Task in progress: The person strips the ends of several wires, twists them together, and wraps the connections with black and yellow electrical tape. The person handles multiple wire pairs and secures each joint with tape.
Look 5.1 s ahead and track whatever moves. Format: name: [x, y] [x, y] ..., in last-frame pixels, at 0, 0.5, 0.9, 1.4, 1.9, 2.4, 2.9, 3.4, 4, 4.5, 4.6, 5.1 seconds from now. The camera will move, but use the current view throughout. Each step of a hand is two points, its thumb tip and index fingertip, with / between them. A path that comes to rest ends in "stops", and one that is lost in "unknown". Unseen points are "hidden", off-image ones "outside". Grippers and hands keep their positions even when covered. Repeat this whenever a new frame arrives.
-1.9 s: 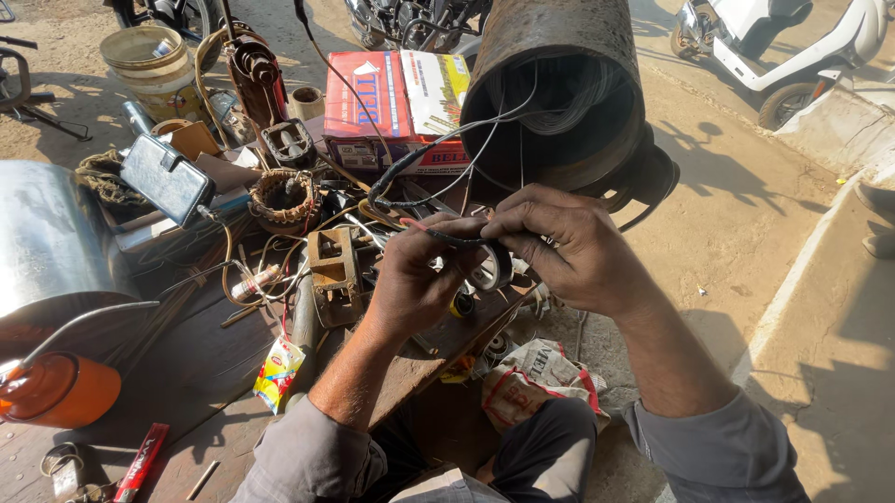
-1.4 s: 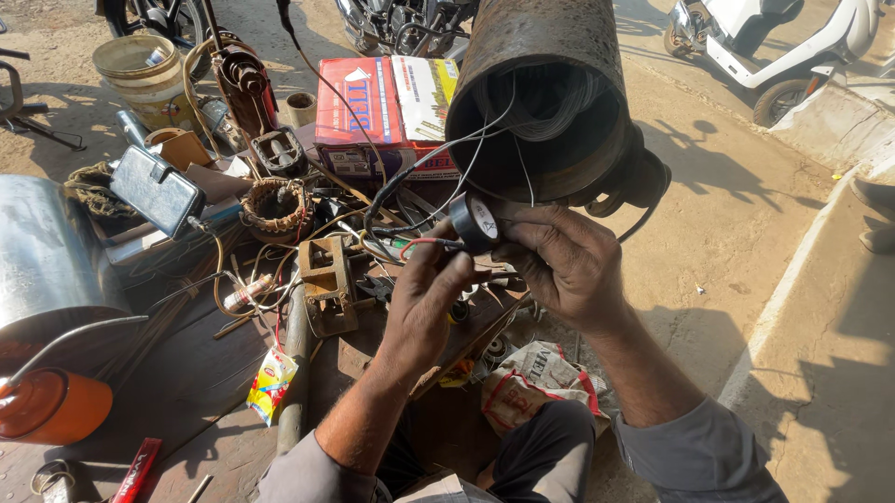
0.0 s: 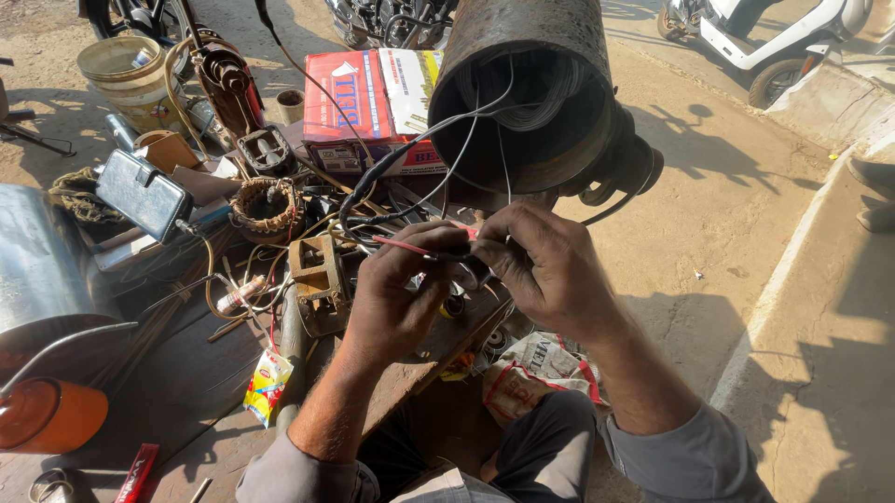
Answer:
black electrical tape roll: [454, 279] [452, 266] [468, 287] [459, 314] [452, 239] [462, 318] [465, 250] [450, 326] [456, 301] [461, 280] [478, 252] [463, 256]
black cable with spliced motor wires: [427, 253] [415, 262] [426, 264] [431, 277] [424, 264] [426, 281] [431, 270] [439, 284] [441, 285] [428, 268] [431, 263] [449, 284]
left hand: [457, 268]/[462, 235] [449, 259]/[466, 276] [462, 277]/[476, 239] [453, 298]/[469, 291] [454, 296]/[427, 212] [457, 310]/[466, 293] [385, 307]/[435, 223] [451, 310]/[468, 305] [469, 330]/[483, 256] [425, 279]/[458, 295] [414, 289]/[448, 285] [457, 317]/[446, 264]
right hand: [475, 249]/[482, 242] [470, 281]/[474, 249] [465, 256]/[485, 257] [477, 278]/[469, 267] [460, 263]/[475, 262] [471, 291]/[465, 276] [454, 262]/[486, 271] [481, 299]/[473, 283] [463, 278]/[487, 282] [464, 299]/[476, 273] [455, 289]/[472, 271] [486, 269]/[493, 258]

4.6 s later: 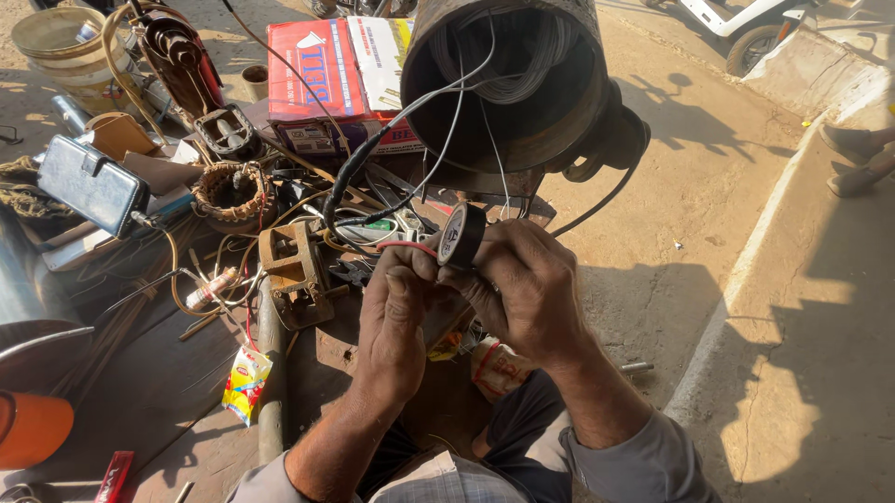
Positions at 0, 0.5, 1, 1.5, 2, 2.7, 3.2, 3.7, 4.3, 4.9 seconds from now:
black electrical tape roll: [461, 236] [445, 243] [446, 266] [459, 322] hidden hidden [360, 377] [348, 373] stops
black cable with spliced motor wires: [413, 249] [433, 271] [463, 272] [455, 280] [444, 254] [451, 283] [413, 283] [433, 311] [433, 311] [433, 304]
left hand: [397, 277]/[432, 270] [442, 303]/[429, 249] [434, 292]/[438, 249] [437, 292]/[450, 268] [419, 253]/[431, 241] [461, 293]/[451, 271] [391, 256]/[378, 237] [399, 281]/[422, 269] [408, 291]/[425, 280] [384, 276]/[404, 274]
right hand: [440, 275]/[456, 255] [471, 253]/[477, 242] [472, 273]/[471, 224] [467, 299]/[452, 301] [480, 501]/outside [405, 364]/[397, 342] [364, 369]/[350, 345] [405, 402]/[401, 385] [455, 254]/[442, 223] [534, 246]/[534, 233]

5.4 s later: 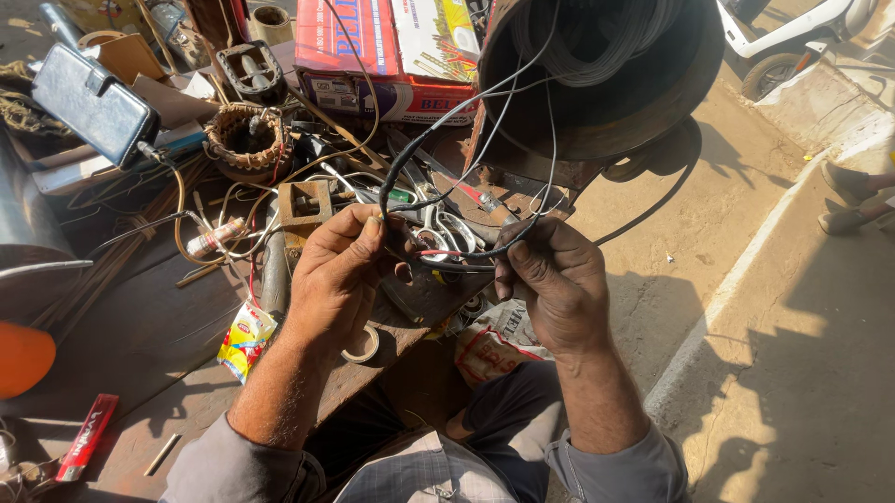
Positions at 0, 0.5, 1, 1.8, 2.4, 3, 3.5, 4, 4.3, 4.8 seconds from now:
yellow-backed rubber tape roll: hidden hidden hidden [431, 277] [440, 320] [458, 322] [463, 297] [447, 285] [416, 281] [422, 269]
white-handled scissors: [434, 219] [434, 219] [434, 219] [434, 219] [434, 219] [434, 219] [434, 219] [434, 219] [434, 218] [465, 234]
left hand: [368, 226]/[389, 220] [345, 256]/[346, 234] [377, 318]/[372, 305] [445, 299]/[427, 277] [423, 311]/[419, 297] [433, 324]/[438, 310] [390, 315]/[414, 310] [412, 306]/[415, 300] [404, 286]/[404, 293] [402, 274]/[396, 280]
right hand: [524, 247]/[512, 239] [490, 310]/[483, 303] [429, 302]/[440, 286] [449, 295]/[447, 281] [437, 332]/[445, 327] [463, 339]/[466, 307] [460, 294]/[449, 284] [439, 294]/[420, 285] [453, 249]/[448, 230] [484, 243]/[481, 236]

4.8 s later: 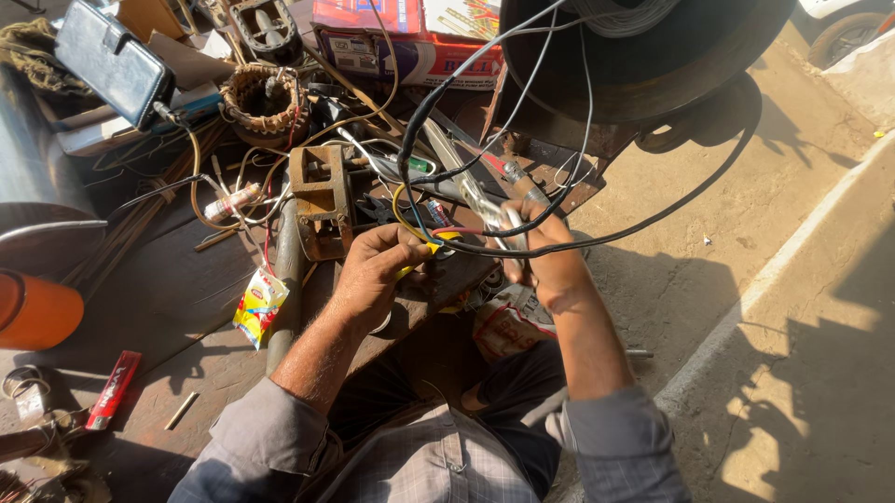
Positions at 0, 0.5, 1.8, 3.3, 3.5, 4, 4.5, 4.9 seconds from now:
yellow-backed rubber tape roll: [439, 242] [450, 235] hidden [411, 210] stops
white-handled scissors: [484, 207] [491, 380] [481, 275] [441, 180] stops
strip of black rubber tape: hidden hidden [436, 263] [478, 324] [476, 324] [485, 314] [503, 311] [516, 309]
left hand: [420, 247]/[413, 253] [422, 233]/[420, 239] [424, 260]/[426, 241] [464, 327]/[472, 331] [462, 331]/[470, 327] [473, 320]/[480, 322] [491, 317]/[494, 320] [506, 313]/[507, 322]
right hand: [505, 217]/[502, 210] [542, 445]/[494, 431] [485, 332]/[491, 336] [489, 325]/[487, 309] [485, 324]/[488, 308] [496, 314]/[502, 299] [515, 313]/[529, 295] [531, 314]/[548, 297]

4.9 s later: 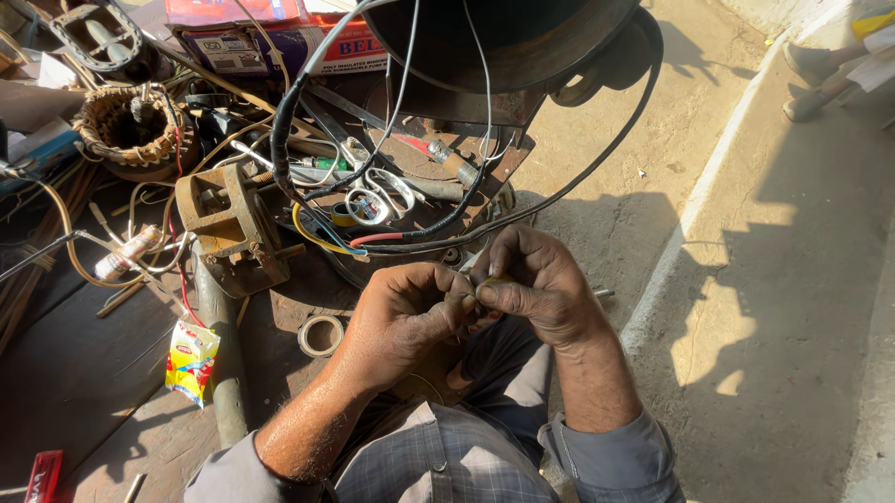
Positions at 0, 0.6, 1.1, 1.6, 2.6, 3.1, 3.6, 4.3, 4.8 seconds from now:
strip of black rubber tape: [474, 293] [461, 280] [465, 288] [468, 288] [461, 294] [470, 290] [414, 342] [404, 339] [395, 336]
yellow tape backing strip: hidden [464, 276] hidden hidden hidden [479, 288] [470, 279] hidden hidden
left hand: [465, 300]/[468, 308] [453, 299]/[452, 294] [459, 296]/[459, 293] [472, 309]/[458, 288] [464, 318]/[452, 288] [450, 315]/[452, 288] [380, 348]/[391, 353] [434, 269]/[443, 260] [379, 352]/[375, 322]
right hand: [490, 295]/[503, 273] [469, 288]/[476, 264] [482, 302]/[473, 288] [479, 305]/[477, 289] [475, 306]/[465, 291] [494, 287]/[485, 280] [505, 283]/[506, 273] [394, 272]/[382, 242] [407, 354]/[393, 327]

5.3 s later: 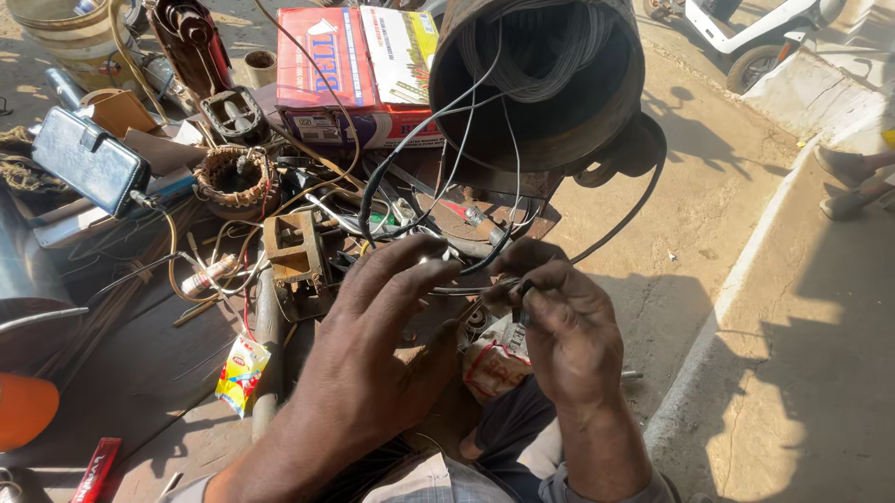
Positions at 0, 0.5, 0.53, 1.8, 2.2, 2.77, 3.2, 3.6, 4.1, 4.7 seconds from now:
black cable with spliced motor wires: [454, 286] [446, 275] [449, 274] [432, 285] [436, 284] [439, 287] [439, 285] [435, 278] [437, 279] [443, 282]
strip of black rubber tape: [519, 299] [510, 286] [507, 286] [452, 296] [446, 268] [486, 264] [455, 290] [458, 297] [426, 241] [446, 288]
left hand: [450, 331]/[445, 267] [456, 281]/[441, 263] [454, 284]/[440, 264] [437, 294]/[431, 281] [446, 309]/[438, 286] [438, 293]/[439, 269] [439, 299]/[449, 269] [425, 288]/[414, 280] [434, 303]/[436, 259] [430, 292]/[438, 267]
right hand: [539, 298]/[524, 286] [535, 267]/[513, 265] [527, 268]/[508, 265] [470, 320]/[458, 312] [460, 273]/[449, 265] [489, 259]/[478, 243] [456, 304]/[441, 268] [490, 317]/[474, 315] [435, 243]/[439, 246] [440, 305]/[445, 224]

